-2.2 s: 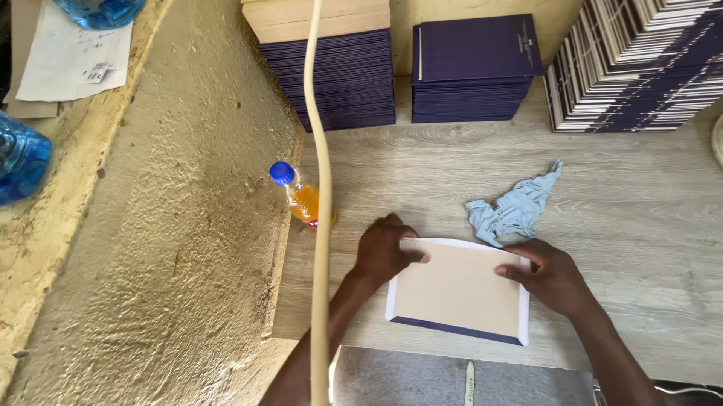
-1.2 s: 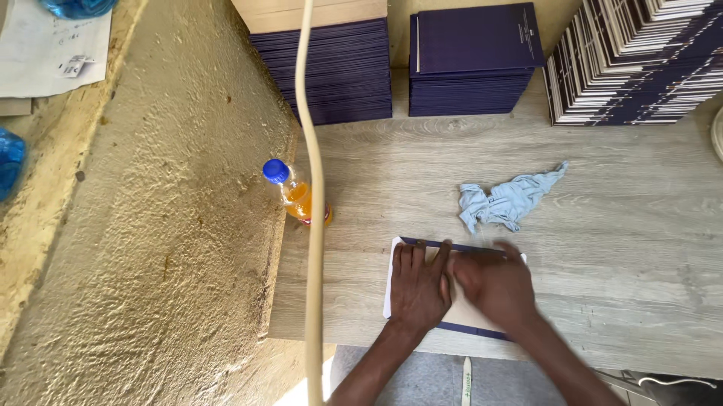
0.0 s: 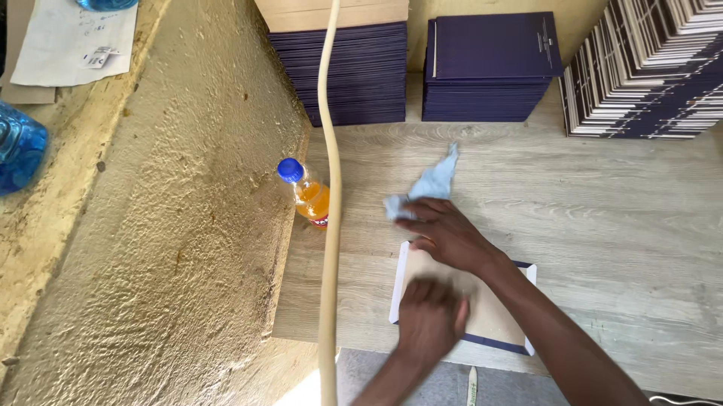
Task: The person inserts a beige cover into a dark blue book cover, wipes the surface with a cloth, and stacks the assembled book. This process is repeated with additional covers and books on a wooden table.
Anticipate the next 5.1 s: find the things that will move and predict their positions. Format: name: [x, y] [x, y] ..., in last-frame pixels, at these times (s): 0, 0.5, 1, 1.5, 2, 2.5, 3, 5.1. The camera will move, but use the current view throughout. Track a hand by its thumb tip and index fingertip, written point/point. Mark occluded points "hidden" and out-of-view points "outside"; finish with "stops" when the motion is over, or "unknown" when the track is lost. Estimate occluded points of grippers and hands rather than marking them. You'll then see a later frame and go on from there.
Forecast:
beige board with dark blue cover wrap: [464, 298] [471, 343] [473, 329] [464, 333] [475, 329] [485, 330] [469, 340] [465, 323]
light blue cloth: [427, 187] [358, 142] stops
left hand: [466, 305]/[449, 320] outside/[461, 390] [427, 289]/[439, 281] [425, 283]/[424, 278] [433, 289]/[432, 278] [436, 285]/[442, 273] [435, 286]/[443, 284] unknown
right hand: [411, 253]/[403, 235] [498, 297]/[485, 301] [521, 290]/[520, 273] [516, 288]/[518, 282] [537, 288]/[531, 284] [550, 288]/[548, 288] [526, 296]/[517, 300] [432, 289]/[435, 274]

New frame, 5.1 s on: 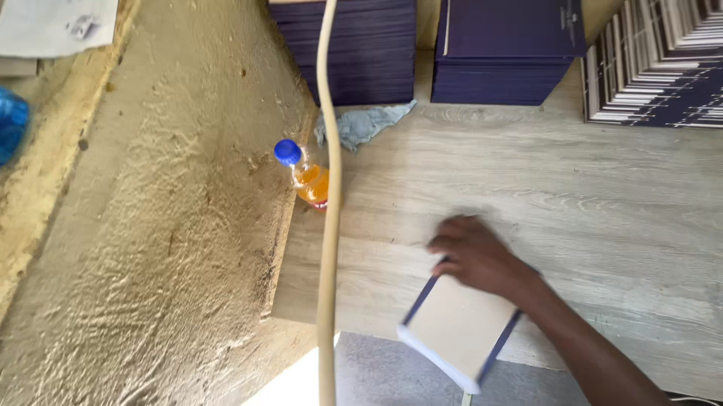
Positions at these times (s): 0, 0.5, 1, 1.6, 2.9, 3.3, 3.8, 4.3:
beige board with dark blue cover wrap: [467, 318] [469, 351] [472, 349] [454, 344] [474, 335] [479, 321] [460, 315] [459, 320]
right hand: [434, 282]/[438, 266] [499, 299]/[478, 302] [516, 300]/[516, 292] [506, 298]/[508, 286] [538, 302]/[527, 301] [513, 267]/[505, 260] [463, 288]/[477, 271] [378, 171]/[350, 148]

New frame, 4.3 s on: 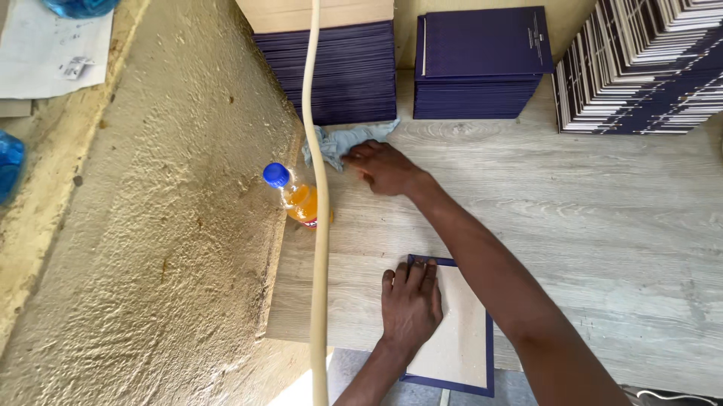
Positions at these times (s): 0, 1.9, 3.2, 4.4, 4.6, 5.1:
beige board with dark blue cover wrap: [448, 325] [502, 334] [492, 40] [474, 36] stops
light blue cloth: [345, 142] [392, 208] stops
left hand: [434, 287]/[431, 266] [427, 310]/[431, 290] [446, 99]/[408, 71] [423, 71]/[410, 62] [434, 76]/[415, 59] [433, 81]/[418, 59]
right hand: [365, 183]/[336, 163] [536, 375]/[531, 375] [559, 71]/[561, 73] [543, 63]/[543, 63] [525, 72]/[542, 52] [516, 76]/[539, 60]

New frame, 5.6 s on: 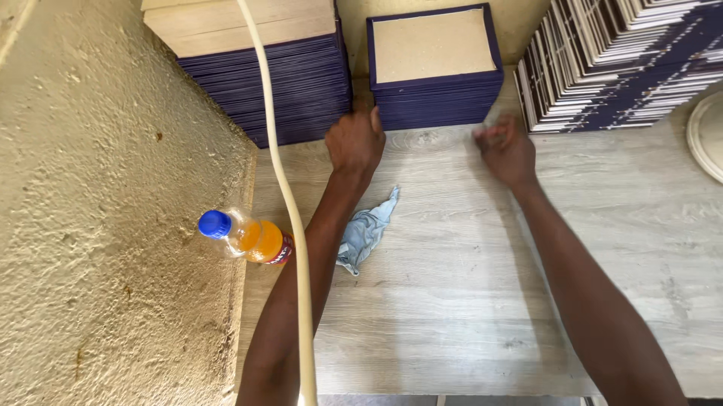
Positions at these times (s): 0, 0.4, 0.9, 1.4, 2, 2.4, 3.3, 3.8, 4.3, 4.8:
light blue cloth: [364, 233] [350, 234] [488, 354] [349, 291] [496, 370] [288, 298] [282, 289] stops
beige board with white-edged blue cover wrap: hidden hidden hidden hidden hidden outside [642, 325] [551, 327] [442, 330] [445, 293]
left hand: [382, 110]/[369, 107] [403, 227]/[380, 195] outside/[538, 393] [353, 321]/[372, 292] [509, 403]/outside [294, 309]/[312, 293] outside/[634, 371] [404, 326]/[422, 321] [395, 330]/[384, 307] [394, 273]/[384, 251]
right hand: [468, 137]/[492, 133] [496, 278]/[494, 256] [515, 349]/[500, 319] [579, 330]/[556, 313] [584, 325]/[560, 311] [580, 323]/[559, 311] [682, 402]/[641, 391] unknown

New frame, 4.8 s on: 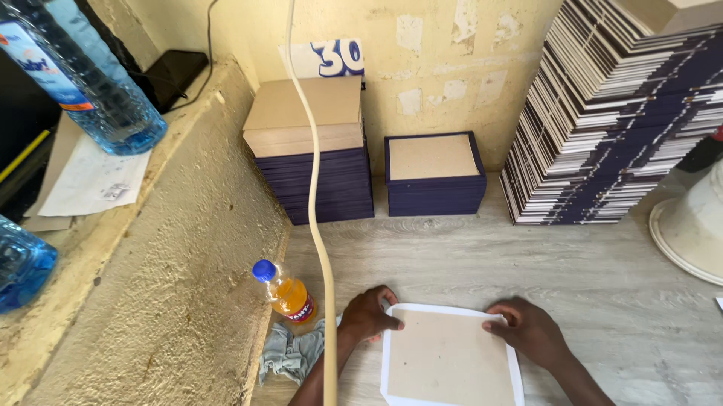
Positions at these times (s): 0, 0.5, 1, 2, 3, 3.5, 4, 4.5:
light blue cloth: [298, 351] [298, 351] [298, 351] [305, 341] [467, 284] [415, 264] [479, 261] [483, 246]
beige board with white-edged blue cover wrap: [450, 359] [450, 363] [447, 364] [452, 361] [449, 362] [450, 360] [410, 405] [452, 400]
left hand: [403, 334]/[395, 315] [422, 338]/[420, 318] [426, 349]/[429, 319] [443, 340]/[439, 311] [437, 346]/[434, 321] [473, 393]/outside outside [417, 365]/[409, 352]
right hand: [483, 330]/[488, 323] [431, 334]/[428, 322] [436, 351]/[441, 323] [344, 359]/[323, 365] [483, 318]/[483, 323] [430, 295]/[434, 296] [477, 325]/[481, 291] [492, 370]/[494, 373]

